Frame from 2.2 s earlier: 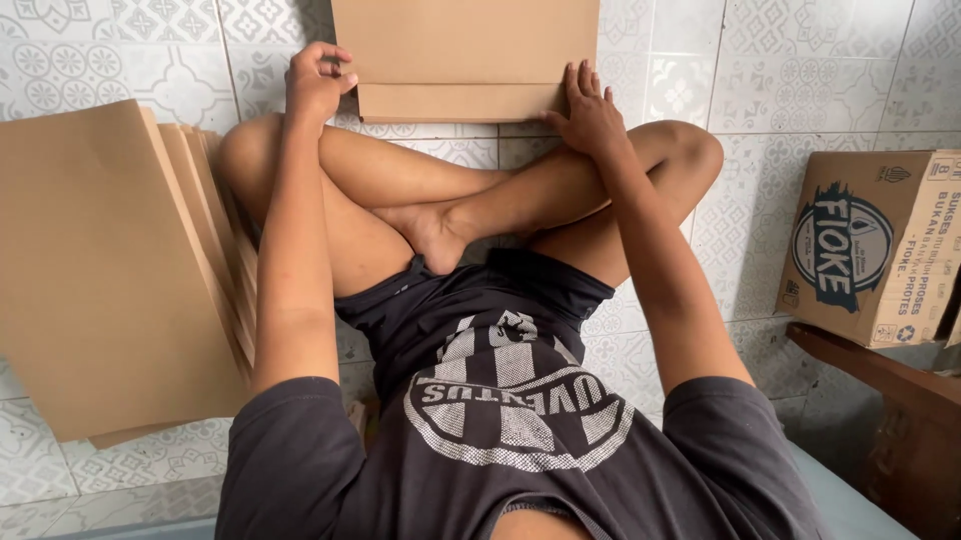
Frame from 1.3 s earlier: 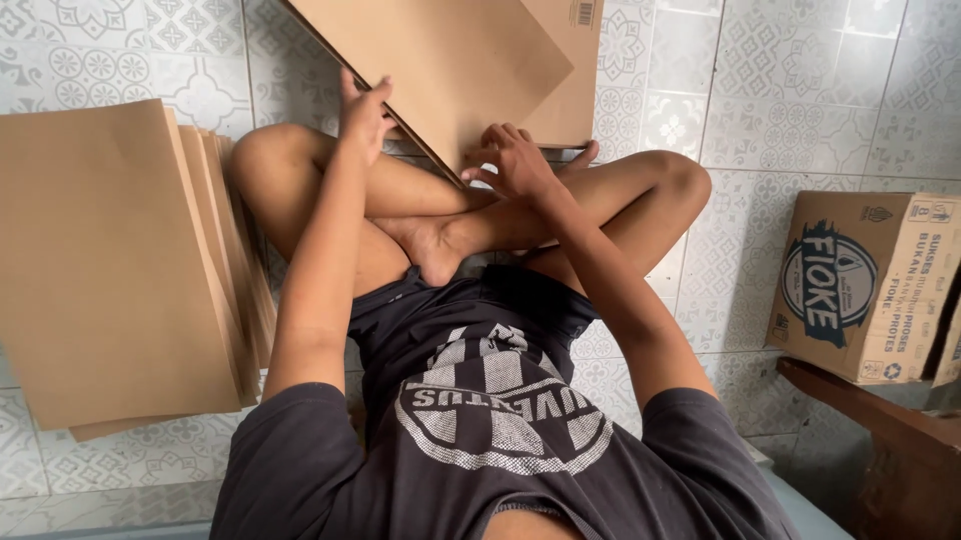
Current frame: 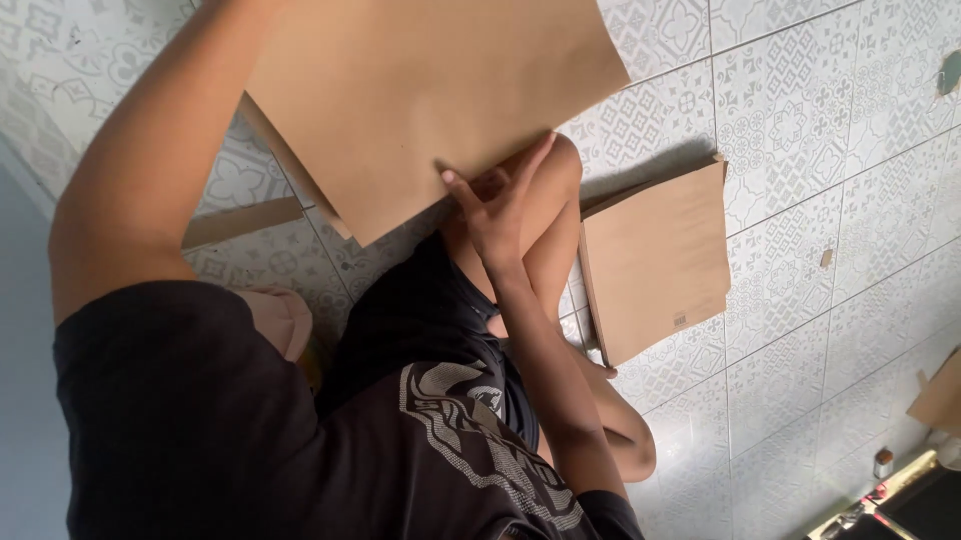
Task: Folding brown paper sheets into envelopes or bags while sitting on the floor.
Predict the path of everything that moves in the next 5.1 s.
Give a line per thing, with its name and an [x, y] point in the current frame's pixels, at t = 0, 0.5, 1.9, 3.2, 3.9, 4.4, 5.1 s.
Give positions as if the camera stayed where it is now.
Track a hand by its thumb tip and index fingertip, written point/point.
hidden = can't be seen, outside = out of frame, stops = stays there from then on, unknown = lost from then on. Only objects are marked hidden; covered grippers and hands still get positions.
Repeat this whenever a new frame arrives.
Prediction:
folded brown paper sheets: [428, 83] [427, 104] [386, 73] stops
brown paper sheets with barcode: [658, 262] [658, 262] [658, 262] [658, 262] [674, 202] [687, 201] [708, 199]
right hand: [451, 182]/[548, 141] [427, 193]/[498, 136] [687, 271]/[703, 272] [682, 264]/[710, 264] [709, 265]/[717, 257] [691, 262]/[703, 247] [640, 157]/[635, 159]

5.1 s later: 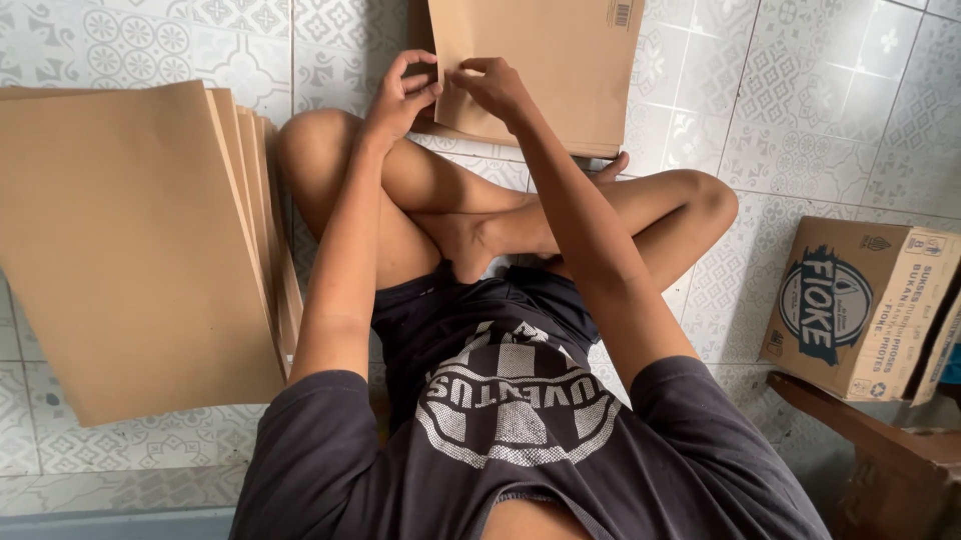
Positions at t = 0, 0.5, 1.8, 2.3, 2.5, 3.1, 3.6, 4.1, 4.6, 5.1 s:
brown paper sheets with barcode: [538, 57] [535, 61] [546, 44] [529, 40] [516, 43] [521, 38] outside outside [546, 17] [563, 12]
left hand: [443, 90]/[432, 60] [442, 90]/[432, 63] [431, 95]/[437, 68] [448, 85]/[431, 89] [423, 101]/[412, 76] [431, 85]/[415, 63] [442, 51]/[430, 20] [454, 55]/[453, 32] [459, 53]/[459, 28] [457, 39]/[456, 18]
right hand: [451, 77]/[461, 74] [436, 77]/[458, 65] [459, 104]/[456, 93] [483, 107]/[483, 103] [578, 108]/[591, 83] [628, 77]/[620, 84] [673, 44]/[675, 23] [620, 79]/[642, 53] [625, 72]/[640, 47] [664, 50]/[669, 44]

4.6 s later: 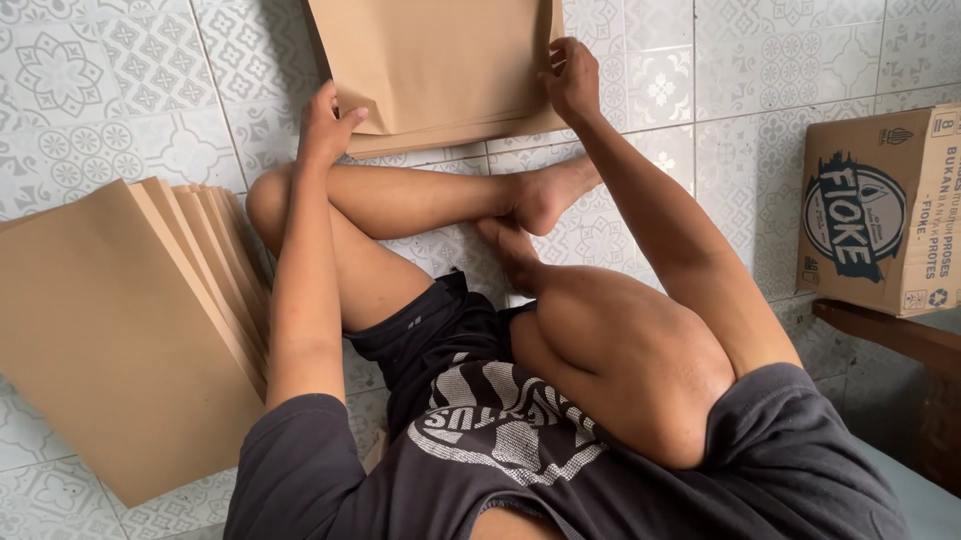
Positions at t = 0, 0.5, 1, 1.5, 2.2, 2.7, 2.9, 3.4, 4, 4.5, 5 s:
brown paper sheets with barcode: [435, 52] [444, 49] [454, 64] [456, 70] [436, 89] [447, 82] [437, 85] [441, 90] [446, 85] [458, 81] [445, 91]
left hand: [359, 116]/[352, 91] [349, 105]/[343, 85] [353, 129]/[332, 64] [357, 120]/[346, 88] [357, 113]/[348, 112] [358, 120]/[349, 117] [359, 124]/[351, 121] [352, 120]/[342, 117] [355, 116]/[353, 120] [364, 120]/[364, 123] [354, 124]/[354, 125]
right hand: [545, 76]/[552, 46] [568, 50]/[572, 43] [558, 107]/[553, 53] [564, 95]/[560, 70] [487, 101]/[497, 45] [406, 121]/[399, 92] [478, 105]/[479, 89] [535, 109]/[543, 57] [521, 111]/[539, 58] [421, 116]/[420, 99] [526, 108]/[549, 68]

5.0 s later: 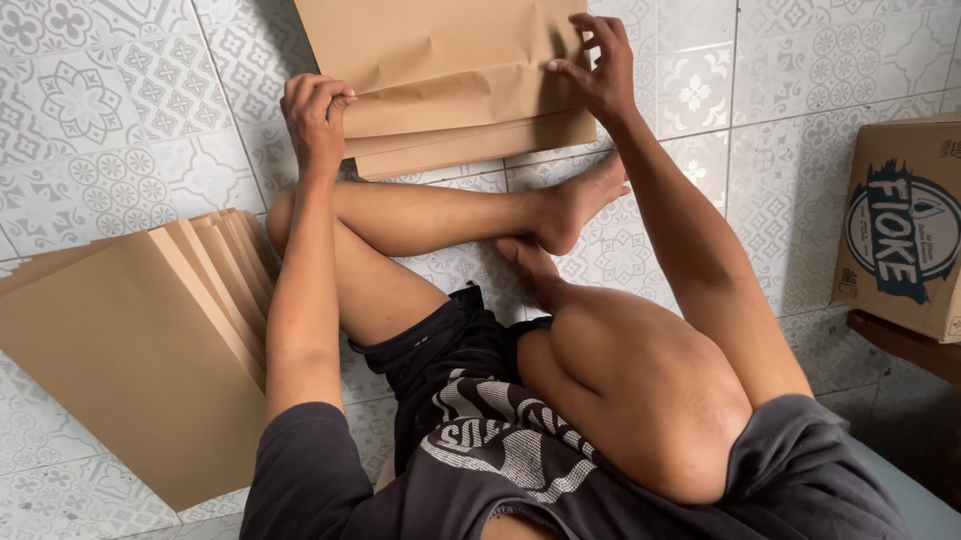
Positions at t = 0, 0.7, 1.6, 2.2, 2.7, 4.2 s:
left hand: [350, 93]/[350, 95] [346, 84]/[361, 63] [471, 89]/[473, 64] [434, 118]/[413, 64] [428, 100]/[414, 78] [419, 89]/[414, 83]
right hand: [541, 67]/[568, 18] [546, 81]/[563, 5] [548, 96]/[555, 45] [515, 119]/[535, 33] [521, 100]/[529, 53] [513, 79]/[505, 57]

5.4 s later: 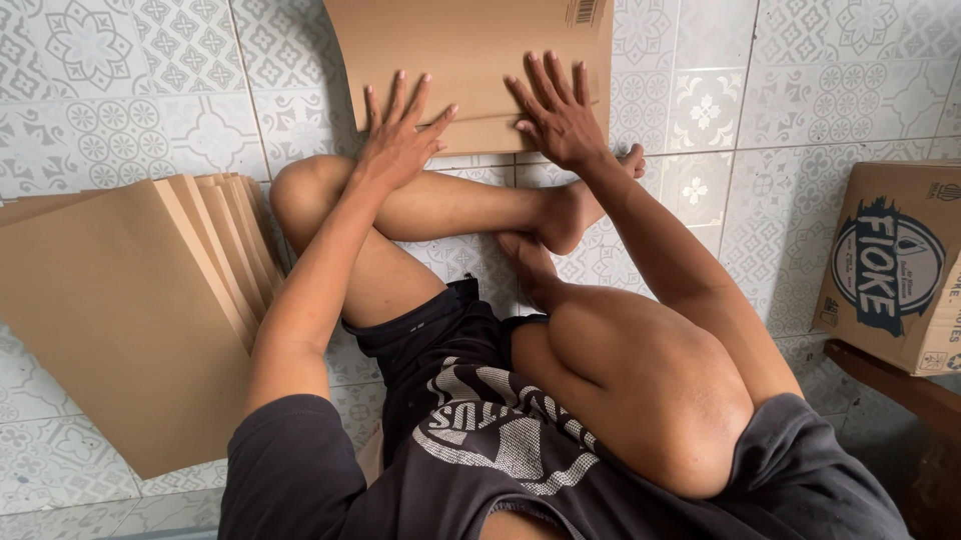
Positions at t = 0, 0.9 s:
left hand: [444, 145]/[453, 106] [378, 130]/[371, 90]

